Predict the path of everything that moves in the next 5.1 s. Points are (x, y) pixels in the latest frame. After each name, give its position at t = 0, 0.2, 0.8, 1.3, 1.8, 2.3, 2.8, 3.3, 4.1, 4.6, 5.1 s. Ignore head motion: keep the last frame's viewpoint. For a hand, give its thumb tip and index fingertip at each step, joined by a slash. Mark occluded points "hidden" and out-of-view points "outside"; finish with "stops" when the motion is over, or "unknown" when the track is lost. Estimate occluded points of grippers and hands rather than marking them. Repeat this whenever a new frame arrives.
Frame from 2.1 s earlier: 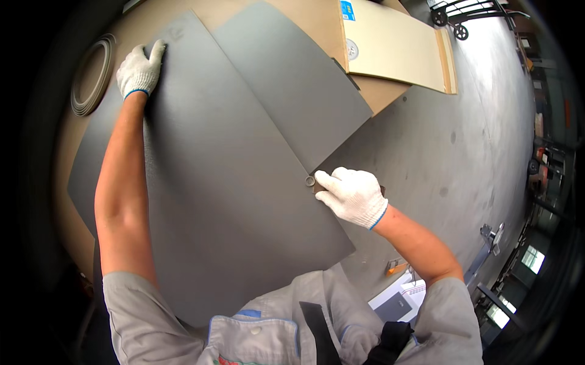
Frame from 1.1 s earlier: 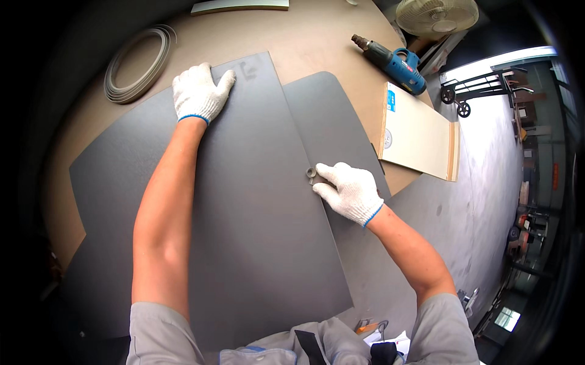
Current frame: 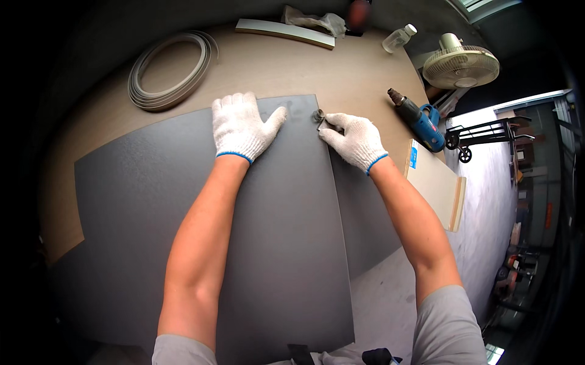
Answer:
wide slotted plane blade: (333, 129) (331, 121) (332, 104) (324, 112) (358, 202) (345, 319) (378, 309) (387, 298) (364, 307) (361, 311) (362, 315)
curled edge-band shaving: (318, 116) (318, 109) (319, 96) (313, 98) (286, 95) hidden hidden hidden hidden hidden hidden
left hand: (281, 112)/(250, 102) (282, 113)/(250, 104) (283, 115)/(253, 104) (274, 115)/(252, 104) (278, 97)/(263, 88) (283, 82)/(275, 79) (176, 340)/(170, 336) (263, 353)/(252, 349) (313, 336)/(317, 326) stops
right hand: (324, 130)/(329, 121) (322, 122)/(328, 113) (322, 104)/(327, 97) (313, 112)/(321, 105) (346, 198)/(354, 185) (329, 322)/(345, 305) (370, 315)/(377, 298) (383, 307)/(385, 288) (363, 312)/(351, 313) (363, 314)/(352, 316) (363, 316)/(352, 319)

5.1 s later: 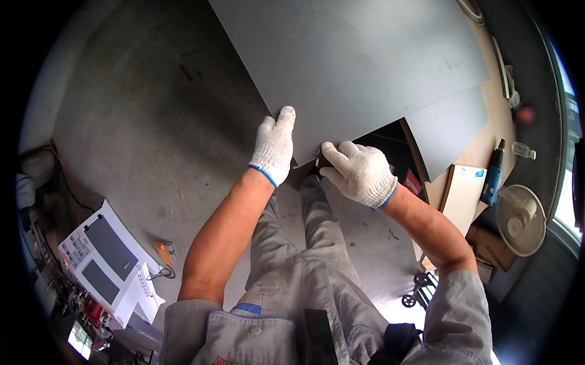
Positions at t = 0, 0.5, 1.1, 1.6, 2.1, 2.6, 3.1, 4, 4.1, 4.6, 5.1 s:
wide slotted plane blade: (335, 162) (328, 166) (321, 169) (290, 213) (356, 158) (342, 170) (338, 170) (336, 170) (336, 170) (330, 176) (327, 170)
left hand: (290, 107)/(293, 116) (288, 104)/(295, 117) (288, 105)/(294, 117) (305, 114)/(304, 124) (304, 113)/(310, 127) (305, 117)/(308, 132) (305, 118)/(309, 134) (305, 118)/(308, 134) (305, 118)/(308, 135) (305, 116)/(310, 133) (299, 115)/(304, 129)
right hand: (327, 170)/(328, 149) (319, 174)/(319, 151) (313, 178)/(314, 154) (289, 220)/(284, 202) (349, 166)/(352, 143) (336, 174)/(336, 153) (331, 176)/(330, 156) (330, 177)/(329, 157) (328, 178)/(329, 157) (322, 184)/(321, 161) (317, 181)/(318, 159)

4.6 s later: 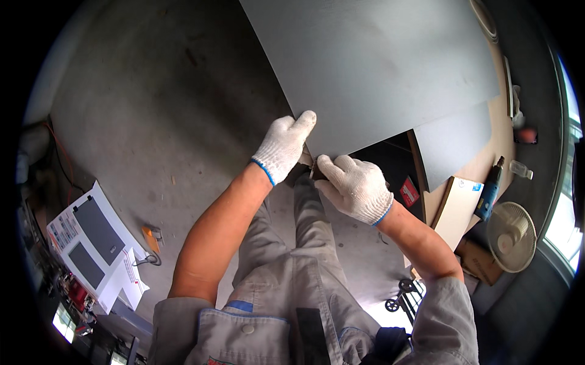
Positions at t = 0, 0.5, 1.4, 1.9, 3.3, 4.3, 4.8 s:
large gray rectangular panel: (377, 55) (377, 55) (377, 55) (377, 55) (377, 55) (377, 55) (373, 6)
wide slotted plane blade: (331, 177) (334, 173) (345, 204) (336, 173) (454, 217) (464, 223) (464, 223)
left hand: (311, 113)/(314, 130) (305, 112)/(308, 126) (308, 158)/(311, 149) (313, 120)/(298, 129) (350, 137)/(357, 123) (396, 153)/(415, 125) (246, 44)/(211, 30)
right hand: (321, 184)/(323, 161) (317, 180)/(321, 158) (325, 202)/(334, 193) (310, 151)/(310, 158) (442, 191)/(445, 194) (406, 172)/(423, 170) (423, 175)/(430, 164)

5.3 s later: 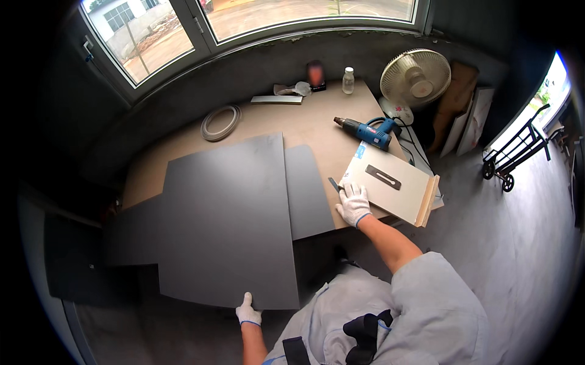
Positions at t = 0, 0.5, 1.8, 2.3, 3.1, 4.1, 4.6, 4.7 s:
large gray rectangular panel: (229, 217) (246, 212) (244, 213) (266, 212) stops
narrow dark scraper blade: (336, 188) (334, 185) (324, 259) (349, 260) (350, 190) (429, 211) (349, 147) (331, 158)
left hand: (248, 293)/(247, 292) (282, 287)/(281, 288) (233, 286)/(239, 283) (269, 295)/(277, 300) (258, 213)/(246, 207) (255, 213)/(242, 205) (251, 206)/(237, 198) (250, 207)/(235, 198)
right hand: (337, 207)/(343, 191) (332, 194)/(336, 178) (319, 254)/(319, 256) (346, 255)/(345, 257) (353, 192)/(355, 190) (430, 206)/(428, 206) (346, 144)/(346, 146) (330, 155)/(330, 159)

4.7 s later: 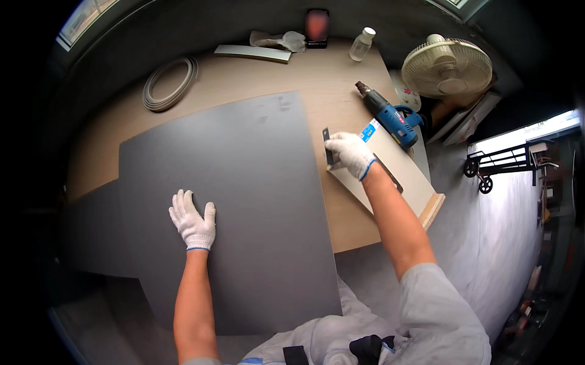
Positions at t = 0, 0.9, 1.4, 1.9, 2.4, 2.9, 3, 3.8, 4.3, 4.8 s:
narrow dark scraper blade: (328, 146) (316, 100) (302, 93) (322, 219) (310, 146) (299, 90) (300, 98) (304, 91) (306, 86) (323, 209)
right hand: (327, 142)/(326, 147) (316, 103)/(317, 100) (307, 94)/(301, 93) (331, 219)/(325, 216) (344, 236)/(338, 229) (306, 91)/(302, 91) (307, 99)/(304, 98) (363, 295)/(358, 291) (312, 89)/(308, 86) (332, 211)/(326, 207)

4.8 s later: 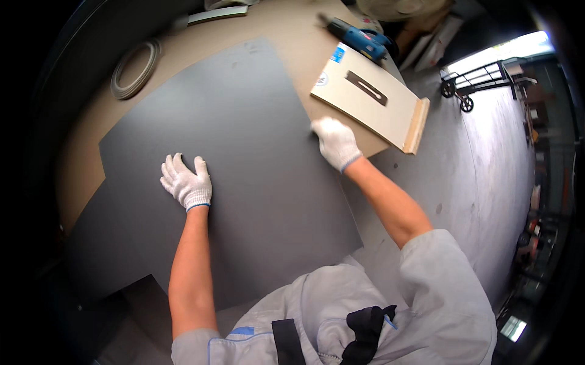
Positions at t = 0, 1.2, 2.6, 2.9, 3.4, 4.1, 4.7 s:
narrow dark scraper blade: (314, 131) (372, 184) (367, 136) stops
left hand: (198, 159)/(176, 155) (298, 132)/(292, 105) (206, 116)/(179, 105) (203, 115)/(178, 103) (199, 118)/(175, 108) (250, 229)/(226, 205) (272, 249)/(246, 227)
right hand: (322, 133)/(315, 130) (373, 190)/(374, 182) (335, 256)/(333, 219) (297, 182)/(299, 144) (367, 258)/(367, 243) (351, 231)/(351, 229) (353, 203)/(348, 212)

